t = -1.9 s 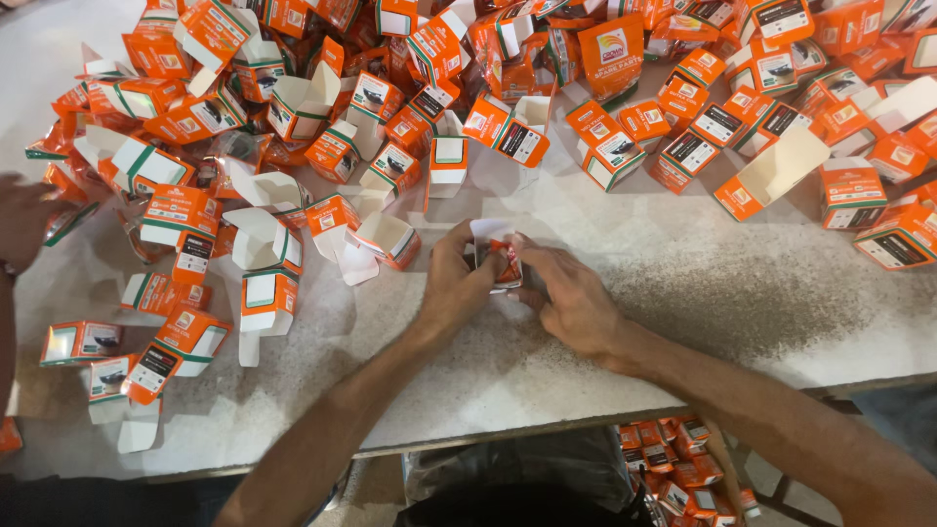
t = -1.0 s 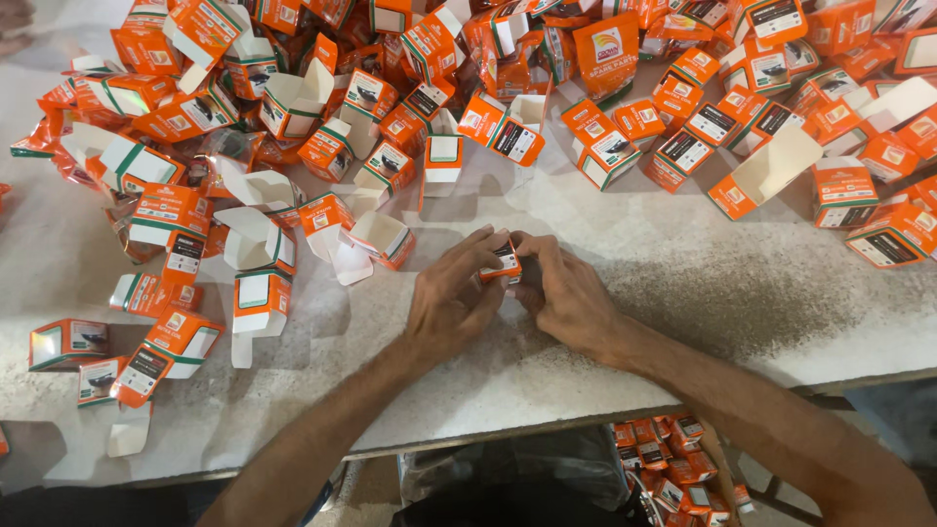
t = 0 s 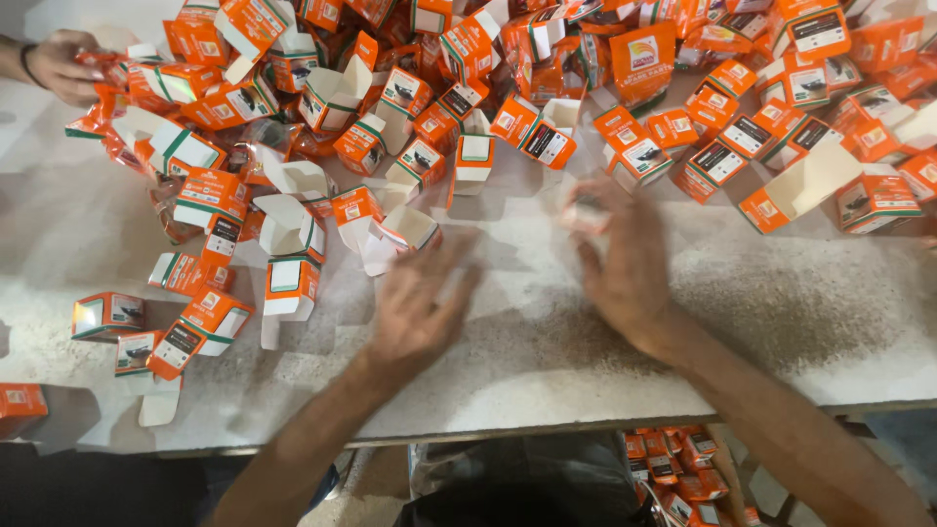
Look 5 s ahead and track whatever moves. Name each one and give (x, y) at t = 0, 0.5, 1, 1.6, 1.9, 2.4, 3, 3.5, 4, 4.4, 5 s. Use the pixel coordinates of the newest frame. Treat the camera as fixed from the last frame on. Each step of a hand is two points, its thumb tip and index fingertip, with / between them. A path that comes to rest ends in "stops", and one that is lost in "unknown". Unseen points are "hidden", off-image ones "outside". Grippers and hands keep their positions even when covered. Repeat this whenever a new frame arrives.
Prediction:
small orange carton: (589, 212) (651, 191) (651, 191) (651, 191) (651, 191) (651, 191) (651, 191) (651, 191) (651, 191) (652, 180) hidden
small orange carton: (407, 234) (524, 262) (519, 262) (522, 256) (523, 262) (512, 260) (510, 259) (519, 260) (524, 256) hidden hidden
small orange carton: (637, 154) (637, 154) (637, 154) (637, 154) (637, 154) (637, 154) (637, 154) (637, 154) (637, 154) (637, 154) (565, 166)
orange plastic parts packet: hidden hidden (266, 46) (523, 261) (529, 272) (515, 260) hidden hidden hidden hidden hidden
left hand: (460, 281)/(477, 262) (378, 149)/(377, 132) (274, 87)/(249, 59) (530, 303)/(515, 271) (514, 289)/(528, 254) (517, 252)/(501, 231) (505, 253)/(506, 247) (509, 279)/(512, 250) (503, 289)/(515, 262) (500, 273)/(510, 243) (539, 202)/(556, 150)
right hand: (577, 240)/(586, 188) (517, 298)/(522, 233) (518, 294)/(518, 252) (535, 294)/(527, 236) (528, 297)/(531, 242) (519, 295)/(534, 230) (527, 291)/(522, 252) (523, 288)/(548, 241) (535, 286)/(532, 235) (608, 215)/(626, 167) (578, 219)/(567, 161)

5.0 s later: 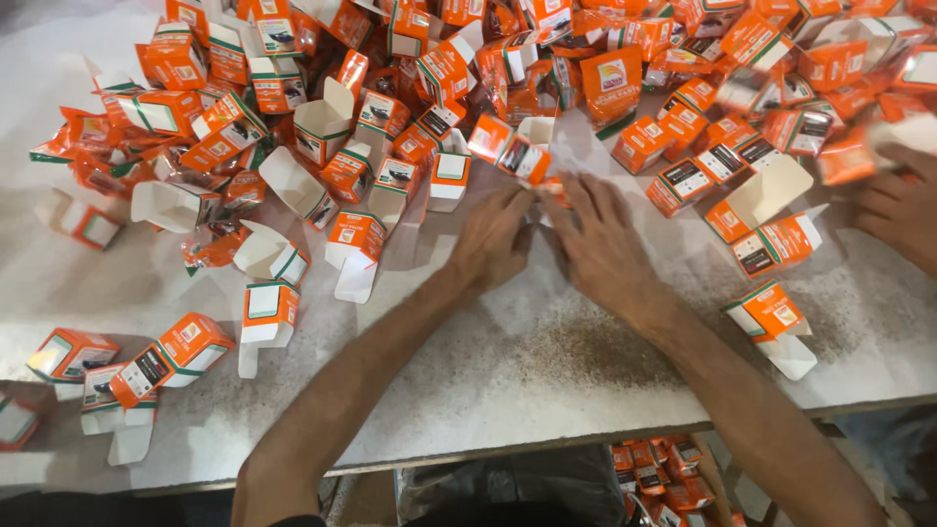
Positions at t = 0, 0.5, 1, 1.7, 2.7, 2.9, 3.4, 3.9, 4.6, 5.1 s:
small orange carton: (548, 195) (516, 263) (521, 270) (510, 263) (501, 282) (503, 283) (507, 283) (621, 164) stops
small orange carton: (449, 176) (449, 176) (449, 176) (449, 176) (449, 176) (449, 176) (449, 176) (449, 176) (531, 242) (525, 251)
orange plastic parts packet: hidden hidden (345, 33) (515, 291) (503, 278) hidden hidden hidden hidden hidden
left hand: (525, 228)/(539, 178) (407, 112)/(390, 85) (373, 31)/(362, 29) (492, 311)/(520, 281) (490, 269)/(494, 266) (495, 278)/(497, 250) (504, 311)/(503, 291) (430, 206)/(437, 180) (446, 121)/(448, 90) (479, 278)/(482, 229)
right hand: (563, 243)/(549, 189) (513, 289)/(527, 239) (522, 299)/(524, 248) (515, 312)/(522, 263) (512, 312)/(512, 272) (512, 312)/(519, 272) (513, 309)/(524, 265) (533, 251)/(558, 190) (535, 268)/(540, 217) (518, 290)/(535, 231)

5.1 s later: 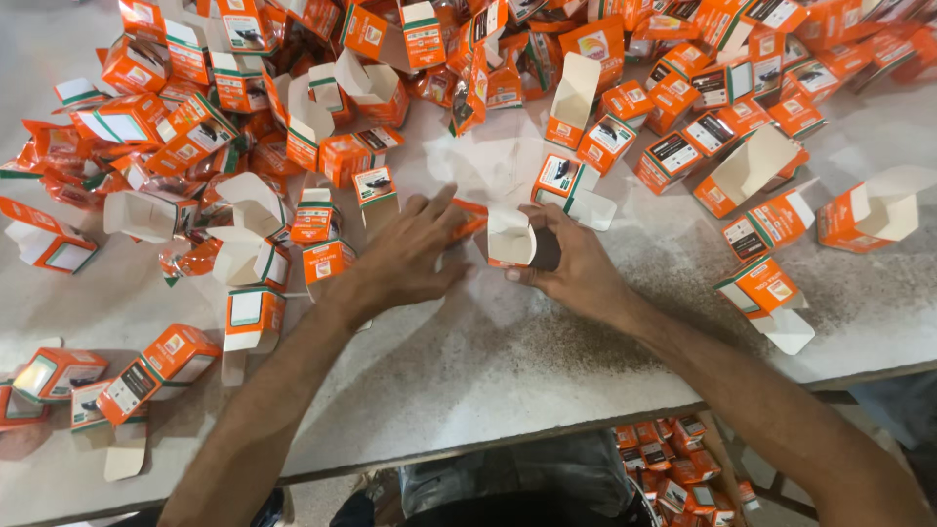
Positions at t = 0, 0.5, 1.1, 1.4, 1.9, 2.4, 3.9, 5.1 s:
small orange carton: (509, 239) (503, 248) (502, 244) (489, 243) (490, 248) (494, 248) (492, 268) (599, 136)
small orange carton: (564, 181) (564, 181) (564, 181) (564, 181) (564, 181) (564, 181) (564, 181) (586, 176)
orange plastic parts packet: (466, 220) (447, 238) (505, 243) (488, 237) hidden hidden hidden hidden
left hand: (466, 268)/(465, 217) (456, 271)/(440, 246) (504, 248)/(498, 234) (497, 227)/(491, 218) (486, 235)/(483, 236) (494, 263)/(491, 241) (493, 276)/(492, 256) (545, 206)/(554, 159)
right hand: (506, 278)/(521, 216) (509, 282)/(522, 239) (502, 284)/(512, 232) (507, 277)/(514, 215) (519, 279)/(501, 228) (505, 276)/(528, 236) (508, 275)/(496, 231) (556, 215)/(576, 179)

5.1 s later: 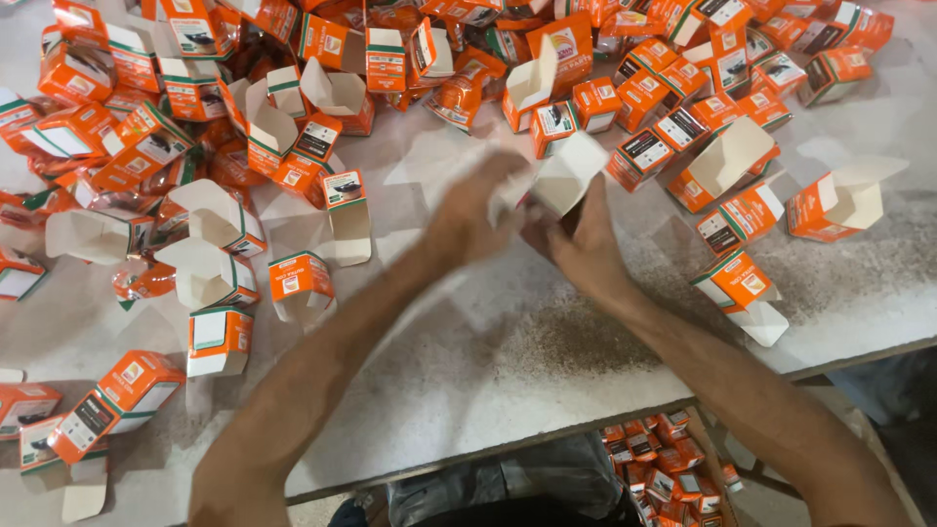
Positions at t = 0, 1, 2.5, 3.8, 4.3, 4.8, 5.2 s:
small orange carton: (561, 179) (473, 246) (477, 267) hidden hidden hidden hidden
small orange carton: hidden hidden hidden (495, 244) (485, 268) (475, 269) (463, 260)
orange plastic parts packet: hidden (460, 168) (460, 168) (481, 189) (471, 259) (475, 268) hidden
left hand: (521, 210)/(527, 162) (470, 282)/(474, 245) (473, 280)/(472, 260) (482, 193)/(475, 158) (467, 286)/(465, 265) (472, 256)/(465, 239) (464, 254)/(454, 247)
right hand: (532, 219)/(551, 181) (493, 291)/(488, 237) (486, 290)/(501, 241) (499, 276)/(502, 216) (481, 301)/(474, 249) stops

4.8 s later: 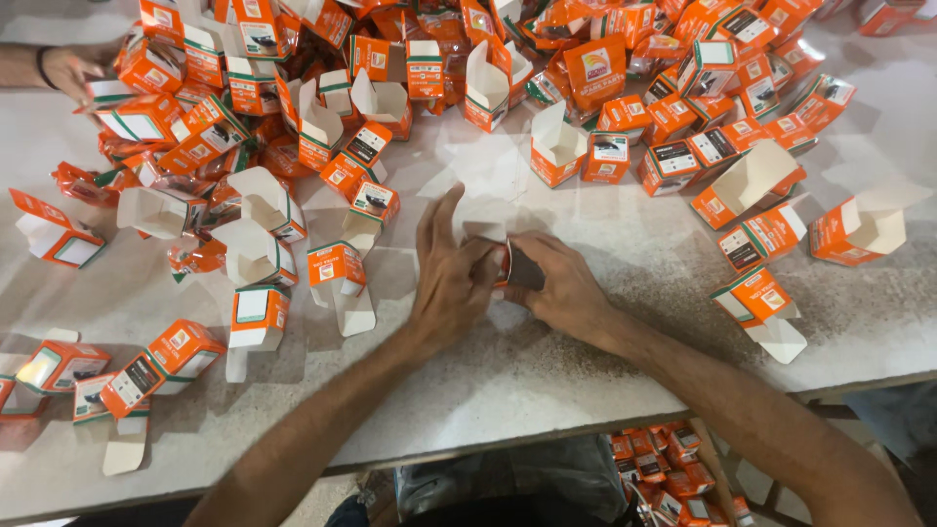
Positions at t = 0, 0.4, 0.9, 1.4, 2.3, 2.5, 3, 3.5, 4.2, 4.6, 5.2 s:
small orange carton: (556, 151) (556, 151) (556, 151) (556, 151) (549, 210) (516, 220) (518, 227) (502, 250) (497, 256) stops
orange plastic parts packet: hidden hidden hidden hidden hidden hidden (452, 170) (427, 225) (490, 247) (490, 242) hidden
left hand: (496, 252)/(490, 236) (487, 251)/(478, 244) (485, 248)/(488, 241) (496, 284)/(495, 265) (496, 139)/(509, 131) (454, 96)/(431, 39) (438, 207)/(451, 165) (446, 244)/(427, 212) (491, 250)/(484, 239) (489, 241)/(490, 242) (484, 262)/(489, 235)
right hand: (500, 297)/(504, 242) (496, 292)/(500, 245) (495, 293)/(503, 259) (501, 292)/(515, 247) (541, 231)/(558, 192) (518, 249)/(531, 195) (518, 258)/(530, 207) (509, 286)/(513, 239) (501, 290)/(507, 230) (499, 290)/(501, 245) (503, 287)/(507, 255)

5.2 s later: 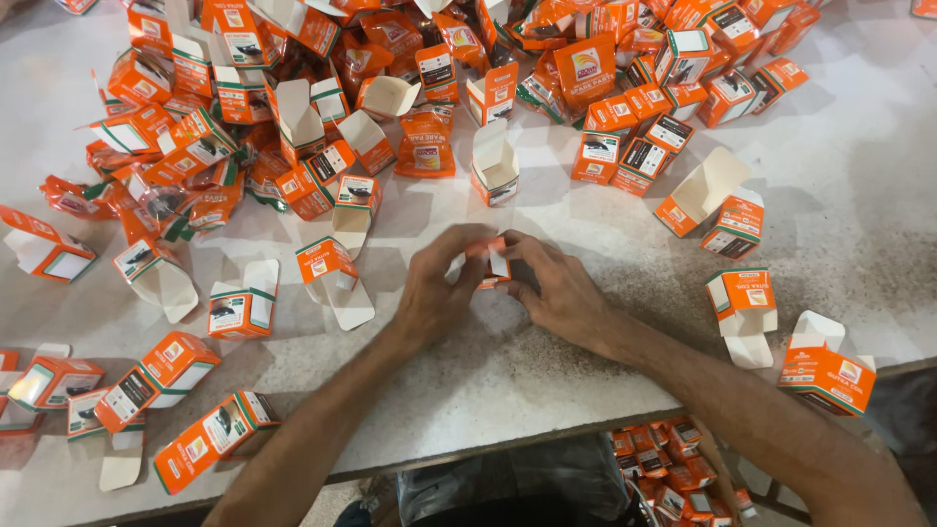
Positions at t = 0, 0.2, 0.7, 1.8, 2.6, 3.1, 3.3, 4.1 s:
small orange carton: (492, 261) (491, 263) (493, 266) (600, 178) stops
small orange carton: (495, 168) (495, 168) (495, 168) (512, 228) (514, 255) (497, 251) stops
orange plastic parts packet: (425, 146) (425, 146) (425, 146) (436, 132) (505, 252) (489, 243) (485, 244) hidden
left hand: (483, 263)/(487, 236) (490, 287)/(490, 256) (471, 293)/(483, 272) (451, 123)/(424, 93) (485, 269)/(493, 237) (492, 236)/(470, 214) (491, 235)/(480, 223) (493, 237)/(477, 232)
right hand: (502, 288)/(505, 255) (503, 283)/(520, 247) (501, 289)/(490, 260) (515, 258)/(531, 200) (517, 277)/(511, 228) (502, 283)/(510, 226) (501, 280)/(515, 223) (512, 281)/(503, 248)

